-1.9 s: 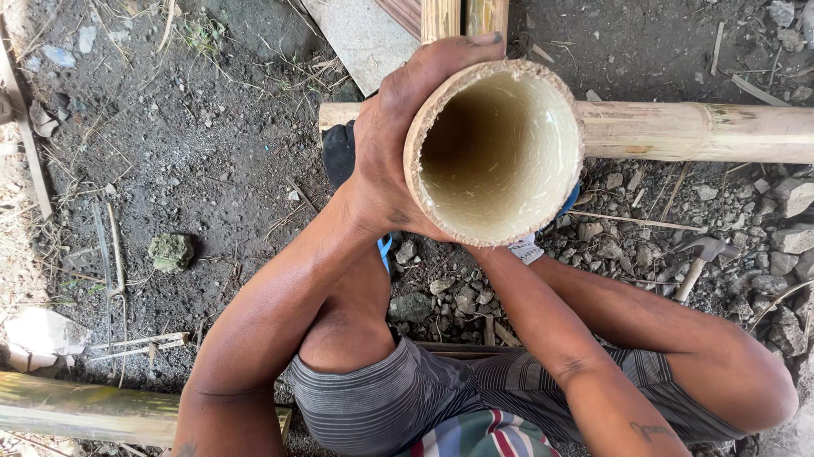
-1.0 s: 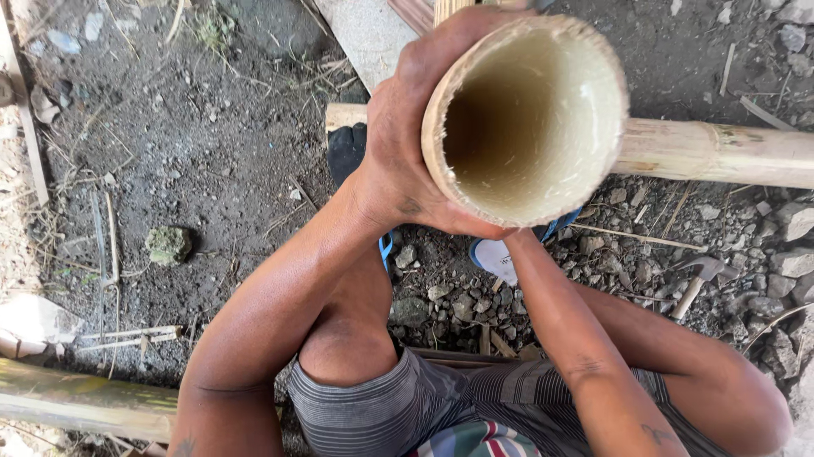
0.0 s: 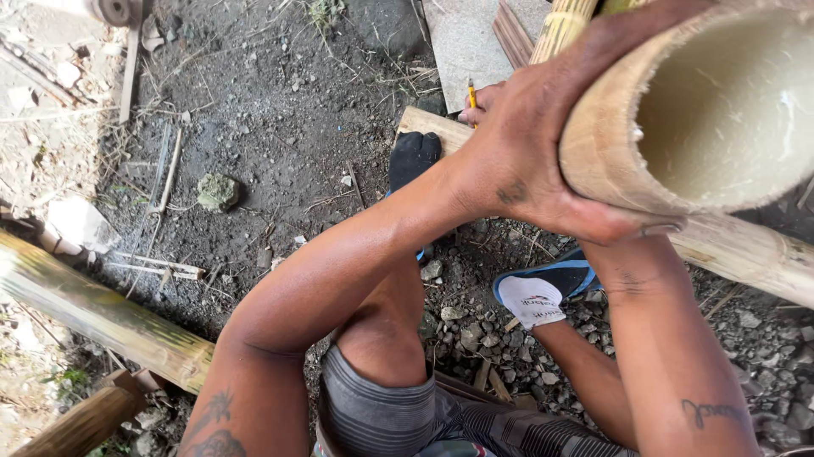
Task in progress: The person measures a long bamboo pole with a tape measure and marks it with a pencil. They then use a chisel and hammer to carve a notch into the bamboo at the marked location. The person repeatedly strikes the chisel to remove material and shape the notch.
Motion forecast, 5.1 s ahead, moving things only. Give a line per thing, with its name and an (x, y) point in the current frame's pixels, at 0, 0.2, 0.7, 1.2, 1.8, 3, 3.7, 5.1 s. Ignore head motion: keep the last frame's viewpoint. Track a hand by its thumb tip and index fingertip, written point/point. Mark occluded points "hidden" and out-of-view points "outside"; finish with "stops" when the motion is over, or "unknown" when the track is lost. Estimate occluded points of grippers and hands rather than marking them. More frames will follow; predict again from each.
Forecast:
short bamboo tube: (687, 114) (688, 68) (583, 76) (548, 57) (521, 42) (474, 21) stops
yellow pencil: (472, 95) (492, 96) (545, 97) (555, 158) (630, 217) (597, 289) stops
wooden-handled chisel: hidden hidden hidden hidden hidden (707, 435) (750, 385) (435, 89)
claw hammer: (710, 390) (710, 390) (710, 390) (710, 390) (710, 390) (710, 390) (710, 390) (630, 194)
left hand: (627, 217)/(657, 19) (634, 174)/outside (626, 32)/(599, 0) unknown
right hand: (486, 98)/(489, 103) (491, 94)/(494, 101) (530, 105)/(532, 122) (549, 148)/(541, 162) (612, 224)/(601, 216) (680, 449)/(687, 451) (763, 408)/(768, 395) (604, 217)/(604, 221)

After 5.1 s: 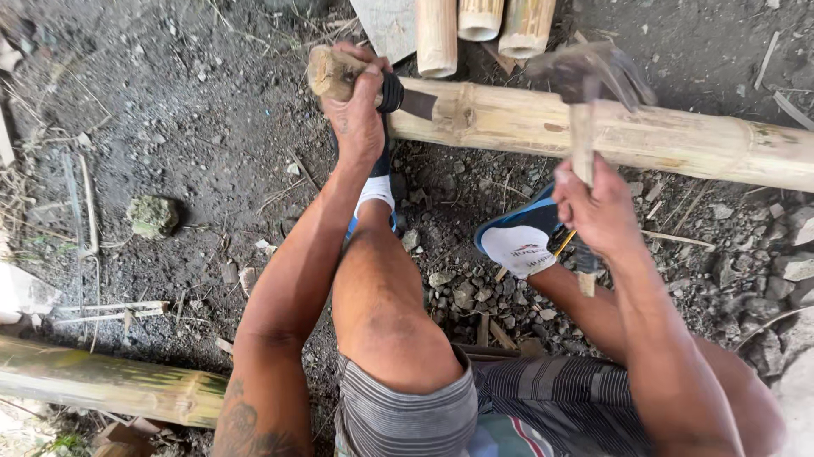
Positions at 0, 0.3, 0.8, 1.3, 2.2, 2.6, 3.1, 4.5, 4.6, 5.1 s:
wooden-handled chisel: (369, 86) (391, 74) (387, 81) (386, 101) hidden hidden (363, 100) (551, 53) (550, 48) (578, 74)
claw hammer: (582, 152) (549, 146) (558, 136) (413, 89) (322, 102) (276, 109) (356, 113) (544, 212) (555, 216) (740, 235)
left hand: (375, 73)/(361, 61) (397, 59)/(393, 56) (411, 62)/(403, 62) (411, 81)/(398, 77) (403, 100)/(395, 90) (401, 99)/(393, 90) (392, 106)/(386, 90) (564, 57)/(551, 17) (586, 43)/(571, 8) (588, 104)/(593, 68)
right hand: (563, 179)/(564, 182) (530, 164)/(534, 167) (539, 154)/(545, 153) (424, 92)/(419, 62) (222, 121)/(153, 48) (335, 122)/(322, 82) (388, 136)/(381, 98) (530, 224)/(533, 217) (538, 227)/(544, 221) (696, 232)/(716, 223)

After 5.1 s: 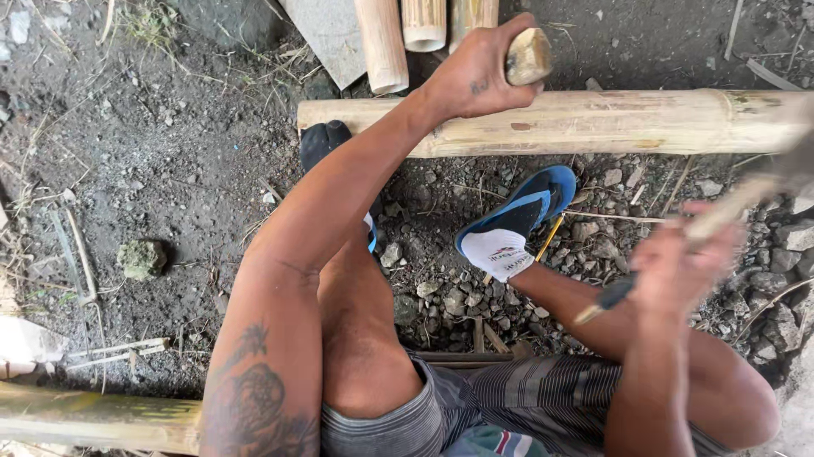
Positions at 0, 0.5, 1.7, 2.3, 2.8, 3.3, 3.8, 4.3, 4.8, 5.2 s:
wooden-handled chisel: (521, 61) (541, 110) (527, 115) (524, 111) (510, 122) (369, 61) (340, 79) (345, 57) (328, 98) hidden
claw hammer: (712, 222) (570, 173) (573, 192) (573, 180) (529, 185) (515, 208) (516, 215) (505, 219) (458, 67) (148, 171)
left hand: (534, 93)/(536, 52) (545, 139)/(559, 89) (510, 150)/(522, 112) (505, 151)/(524, 103) (500, 149)/(521, 102) (369, 48)/(345, 18) (341, 52)/(330, 48) (352, 28)/(341, 38) (373, 88)/(361, 85) (355, 132)/(342, 113)
right hand: (666, 220)/(686, 210) (585, 186)/(591, 178) (562, 213)/(567, 206) (564, 211)/(574, 197) (513, 210)/(519, 202) (498, 221)/(501, 219) (497, 227)/(502, 223) (490, 230)/(494, 230) (495, 135)/(504, 95) (272, 173)/(251, 153)

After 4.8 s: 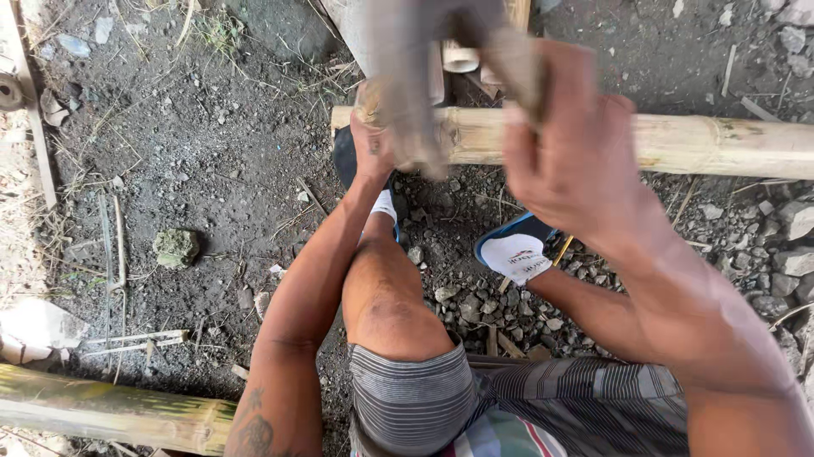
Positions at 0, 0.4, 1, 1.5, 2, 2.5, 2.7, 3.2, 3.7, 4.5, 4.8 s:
wooden-handled chisel: (371, 104) hidden hidden hidden (353, 129) (363, 123) (389, 120) (534, 43) (530, 57) (552, 118) (551, 110)
claw hammer: (502, 63) (260, 120) (61, 109) (201, 86) (320, 117) (409, 125) (488, 129) (545, 215) (658, 206) (787, 248) (577, 173)
left hand: (411, 98)/(401, 94) (391, 135)/(382, 118) (394, 124)/(387, 117) (396, 120)/(388, 111) (390, 124)/(382, 107) (389, 111)/(383, 94) (386, 100)/(382, 96) (545, 53)/(523, 9) (547, 79)/(544, 41) (546, 149)/(561, 99) (546, 139)/(560, 96)
right hand: (528, 121)/(539, 86) (350, 135)/(342, 112) (284, 151)/(261, 110) (315, 127)/(290, 71) (368, 136)/(361, 98) (442, 142)/(439, 117) (491, 161)/(503, 146) (532, 225)/(534, 224) (624, 221)/(633, 216) (751, 194)/(767, 179) (584, 193)/(588, 187)

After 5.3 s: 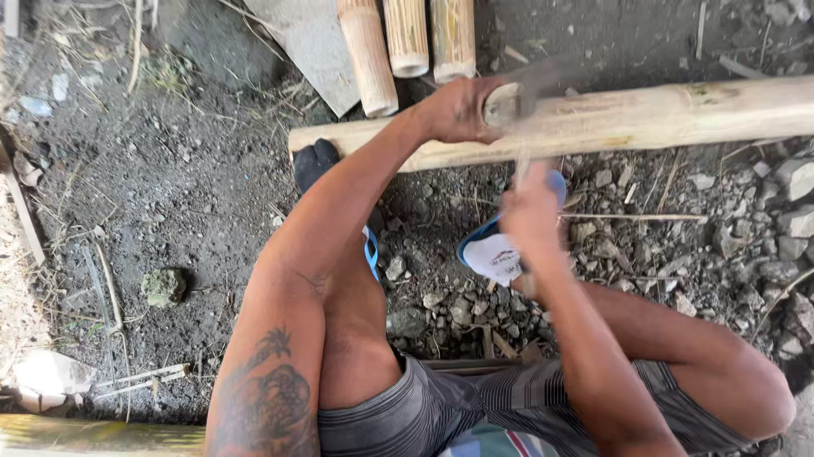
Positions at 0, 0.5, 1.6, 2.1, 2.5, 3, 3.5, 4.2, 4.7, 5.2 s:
wooden-handled chisel: (499, 107) (486, 108) (434, 113) (371, 76) (360, 138) (314, 102) (308, 147) (319, 151) stops
claw hammer: (524, 171) (688, 184) (560, 198) (522, 239) (503, 247) (488, 248) (489, 248) (480, 156) (256, 169) (279, 178)
left hand: (491, 141)/(507, 83) (486, 142)/(493, 85) (454, 139)/(454, 93) (400, 70)/(397, 69) (396, 168)/(416, 160) (303, 92)/(267, 61) (305, 135)/(280, 128) (346, 131)/(323, 130) (358, 136)/(330, 123) (359, 147)/(333, 132)
right hand: (530, 193)/(535, 183) (566, 182)/(579, 163) (538, 210)/(544, 207) (503, 250)/(509, 248) (488, 258)/(492, 256) (473, 261)/(477, 261) (473, 260)/(478, 257) (468, 177)/(472, 175) (294, 185)/(266, 142) (323, 193)/(294, 151)

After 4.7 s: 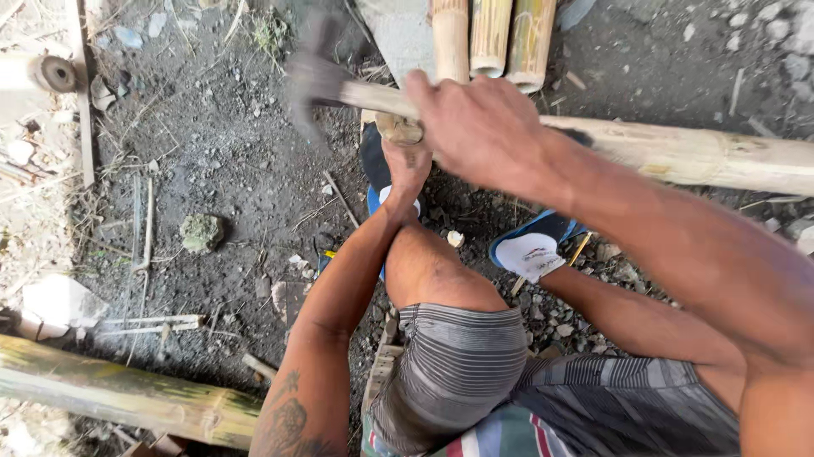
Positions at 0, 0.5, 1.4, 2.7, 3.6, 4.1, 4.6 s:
wooden-handled chisel: (401, 128) (402, 132) (405, 138) (519, 78) (565, 147) (563, 143) (555, 145)
claw hammer: (407, 104) (414, 120) (447, 136) (570, 238) (732, 234) (732, 224) (753, 251)
left hand: (438, 127)/(416, 111) (437, 137)/(418, 119) (432, 136)/(426, 125) (547, 87)/(537, 43) (549, 169)/(576, 134) (555, 166)/(582, 132) (546, 168)/(581, 124)
right hand: (432, 125)/(424, 83) (446, 140)/(434, 99) (446, 131)/(438, 113) (553, 258)/(556, 252) (692, 231)/(703, 224) (680, 220)/(687, 215) (705, 238)/(711, 234)

